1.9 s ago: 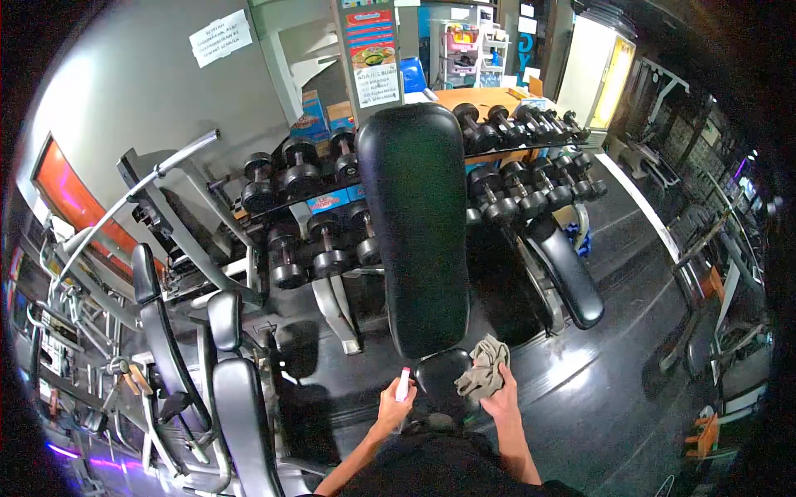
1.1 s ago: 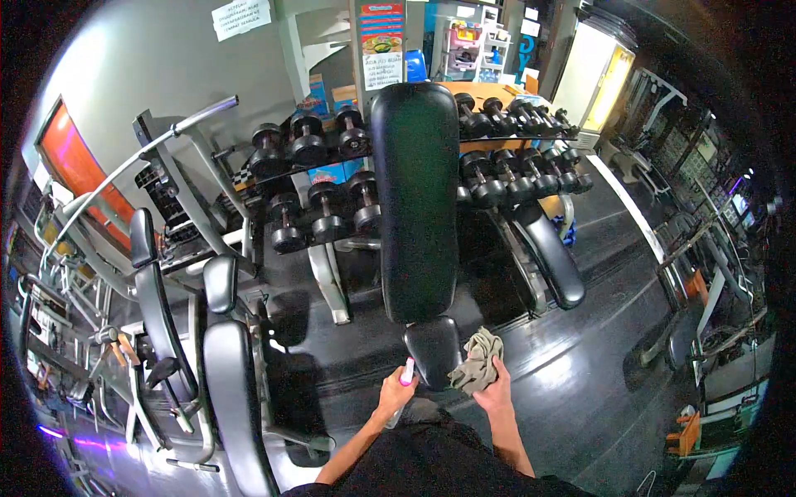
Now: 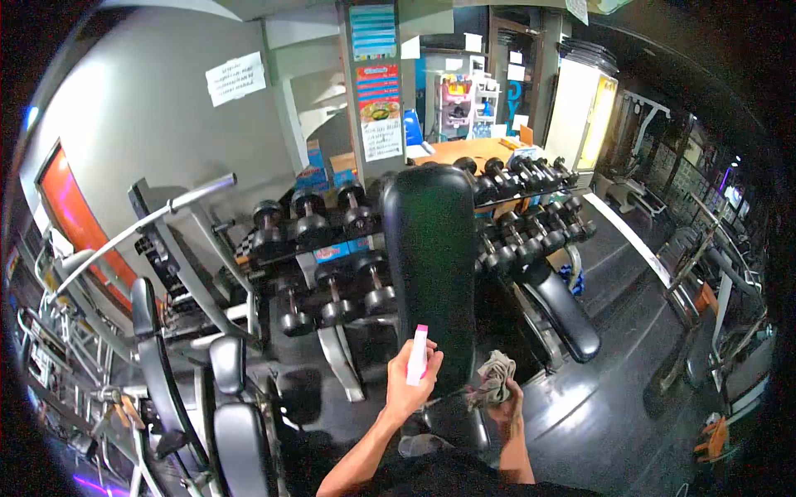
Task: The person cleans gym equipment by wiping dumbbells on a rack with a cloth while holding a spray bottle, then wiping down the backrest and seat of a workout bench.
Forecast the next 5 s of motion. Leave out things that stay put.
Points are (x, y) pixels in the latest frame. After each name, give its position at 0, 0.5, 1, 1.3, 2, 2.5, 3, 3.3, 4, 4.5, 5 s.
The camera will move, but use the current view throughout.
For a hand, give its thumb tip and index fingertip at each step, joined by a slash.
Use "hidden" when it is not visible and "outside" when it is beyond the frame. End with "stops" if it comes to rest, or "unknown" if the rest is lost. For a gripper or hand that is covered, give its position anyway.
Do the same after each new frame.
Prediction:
pink and white spray bottle: (417, 363) (403, 312) (372, 343) (389, 331) (378, 324) (369, 329) (362, 333) (358, 341) (367, 342) (373, 341) (367, 343)
beige cleaning cloth: (493, 379) (485, 241) (413, 167) (396, 184) (482, 229) (417, 166) (390, 244) (388, 266) (417, 270) (463, 207) (414, 184)
left hand: (439, 350)/(433, 346) (424, 305)/(419, 298) (387, 331)/(384, 326) (404, 321)/(400, 316) (392, 313)/(390, 309) (384, 317)/(381, 312) (377, 320)/(375, 317) (373, 329)/(370, 325) (381, 330)/(379, 327) (388, 328)/(385, 325) (381, 331)/(377, 327)
right hand: (509, 377)/(495, 365) (504, 237)/(490, 222) (416, 178)/(403, 161) (398, 194)/(383, 189) (483, 231)/(482, 217) (412, 176)/(401, 162) (384, 265)/(380, 254) (388, 274)/(371, 272) (417, 283)/(401, 269) (453, 215)/(468, 197) (433, 213)/(409, 177)

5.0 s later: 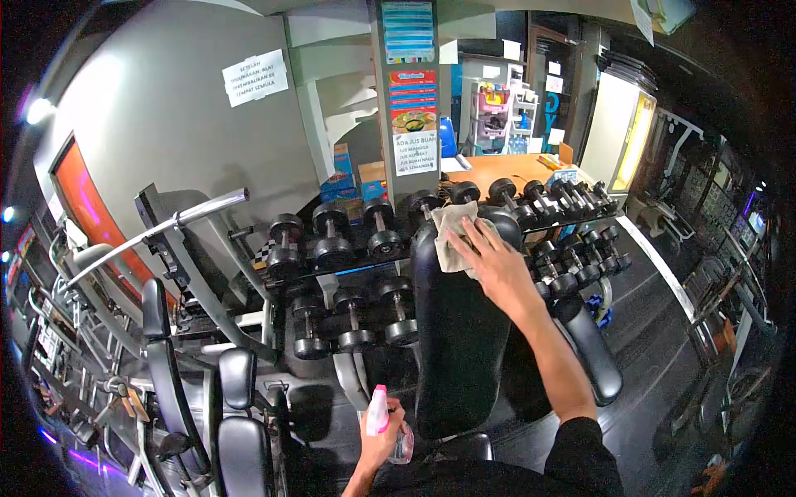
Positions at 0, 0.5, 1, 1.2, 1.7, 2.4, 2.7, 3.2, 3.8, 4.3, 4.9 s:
pink and white spray bottle: (383, 419) (389, 413) (390, 409) (402, 407) (413, 405) (429, 413) (426, 417) (430, 423) (444, 421) (436, 419) (434, 414)
beige cleaning cloth: (456, 237) (457, 239) (462, 338) (478, 348) (479, 276) (491, 231) (487, 327) (522, 238) (497, 352) (509, 229) (513, 347)
left hand: (401, 407)/(397, 401) (407, 401)/(403, 394) (409, 398)/(405, 392) (425, 400)/(421, 391) (436, 396)/(433, 387) (452, 411)/(449, 402) (448, 410)/(446, 402) (454, 416)/(452, 407) (465, 416)/(463, 406) (458, 410)/(455, 402) (455, 406)/(453, 397)
right hand: (476, 275)/(452, 231) (472, 269)/(450, 228) (467, 349)/(467, 324) (478, 357)/(486, 327) (478, 300)/(485, 265) (491, 253)/(501, 219) (482, 343)/(492, 315) (509, 254)/(526, 229) (496, 360)/(506, 335) (505, 233)/(513, 210) (513, 337)/(514, 337)

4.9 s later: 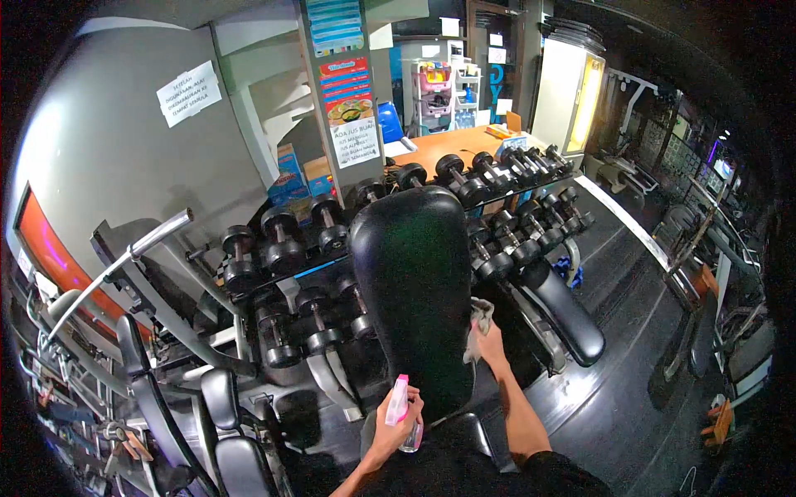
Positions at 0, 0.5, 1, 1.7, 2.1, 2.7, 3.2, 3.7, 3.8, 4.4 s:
pink and white spray bottle: (400, 409) (375, 414) (364, 413) (343, 419) (354, 420) (330, 437) (321, 448) (349, 430) stops
beige cleaning cloth: (478, 326) (424, 223) (436, 335) (400, 355) (408, 346) (375, 338) (383, 404) (379, 269) (389, 296) (408, 363)
left hand: (420, 398)/(416, 389) (391, 402)/(386, 394) (382, 402)/(377, 395) (358, 405)/(354, 398) (371, 407)/(366, 400) (342, 420)/(335, 414) (333, 430)/(330, 428) (367, 418)/(363, 411) stops
right hand: (475, 316)/(478, 316) (416, 259)/(424, 222) (429, 341)/(438, 318) (402, 377)/(395, 350) (400, 359)/(406, 337) (371, 346)/(371, 337) (390, 395)/(383, 391) (383, 302)/(381, 278) (389, 326)/(386, 305) (417, 364)/(422, 350)

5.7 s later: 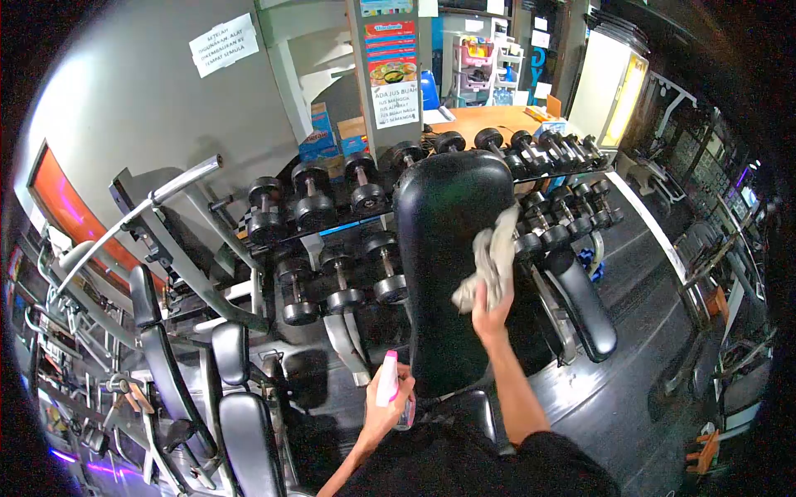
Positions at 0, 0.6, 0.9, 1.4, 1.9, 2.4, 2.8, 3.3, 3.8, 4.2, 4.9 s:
pink and white spray bottle: (391, 386) (394, 387) (410, 386) (407, 396) (394, 394) (409, 384) (410, 381) (396, 384) (413, 379) (412, 378) (395, 383)
beige cleaning cloth: (490, 261) (464, 289) (467, 342) (496, 223) (482, 201) (470, 308) (497, 247) (482, 202) (473, 274) (475, 320) (487, 277)
left hand: (411, 375)/(407, 368) (412, 374)/(408, 366) (431, 375)/(426, 365) (428, 384)/(423, 376) (414, 382)/(407, 373) (430, 372)/(424, 364) (432, 369)/(426, 361) (415, 371)/(410, 363) (433, 366)/(429, 359) (434, 367)/(429, 357) (417, 369)/(412, 362)
right hand: (473, 280)/(486, 260) (455, 310)/(459, 293) (461, 344)/(469, 326) (492, 223)/(505, 205) (469, 209)/(494, 180) (469, 316)/(476, 293) (497, 246)/(514, 223) (463, 214)/(492, 185) (471, 286)/(471, 268) (474, 326)/(483, 307) (481, 290)/(486, 270)

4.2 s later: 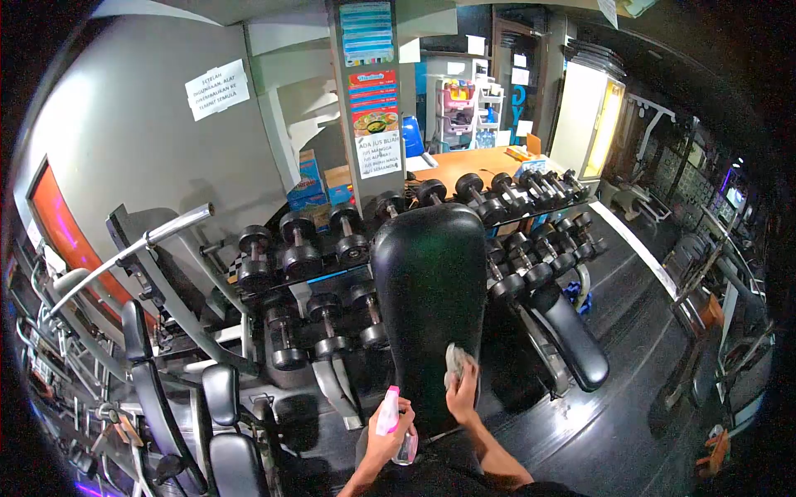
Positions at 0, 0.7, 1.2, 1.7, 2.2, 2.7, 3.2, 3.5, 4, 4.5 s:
pink and white spray bottle: (392, 420) (376, 424) (392, 423) (386, 419) (397, 419) (383, 419) (378, 426) (376, 431) (398, 424) (379, 427)
beige cleaning cloth: (454, 364) (464, 323) (487, 317) (477, 308) (496, 310) (469, 308) (492, 305) (469, 249) (468, 370) (484, 265)
left hand: (412, 409)/(408, 401) (396, 412)/(392, 405) (413, 412)/(408, 405) (405, 408)/(401, 401) (418, 408)/(414, 400) (401, 408)/(398, 404) unknown
right hand: (453, 369)/(461, 351) (460, 335)/(462, 316) (480, 324)/(499, 306) (471, 318)/(477, 299) (494, 314)/(501, 298) (466, 320)/(466, 300) (488, 307)/(500, 288) (465, 263)/(471, 238) (471, 366)/(476, 353) (478, 277)/(486, 255)

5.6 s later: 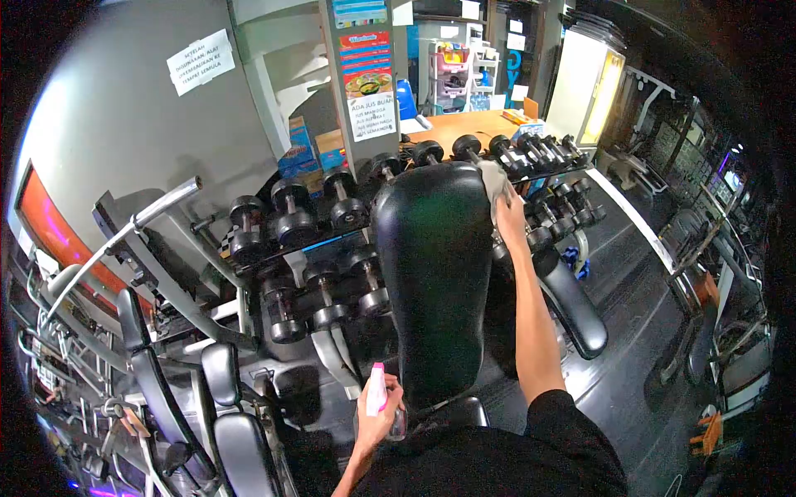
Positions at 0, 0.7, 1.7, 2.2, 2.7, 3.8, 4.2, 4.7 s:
pink and white spray bottle: (381, 398) (384, 402) (413, 476) (441, 482) (461, 490) (433, 450) (394, 447) (390, 439)
beige cleaning cloth: (495, 185) (495, 314) (501, 459) (507, 461) (524, 468) (487, 363) (425, 325) (427, 390)
left hand: (400, 386)/(396, 378) (405, 393)/(399, 382) (430, 472)/(423, 466) (456, 481)/(448, 477) (470, 492)/(463, 487) (448, 452)/(444, 443) (410, 446)/(405, 438) (404, 440)/(401, 431)
right hand: (498, 191)/(497, 176) (497, 309)/(503, 301) (501, 458)/(505, 449) (506, 461)/(511, 453) (526, 465)/(529, 459) (488, 369)/(497, 354) (428, 334)/(424, 324) (433, 388)/(432, 376)

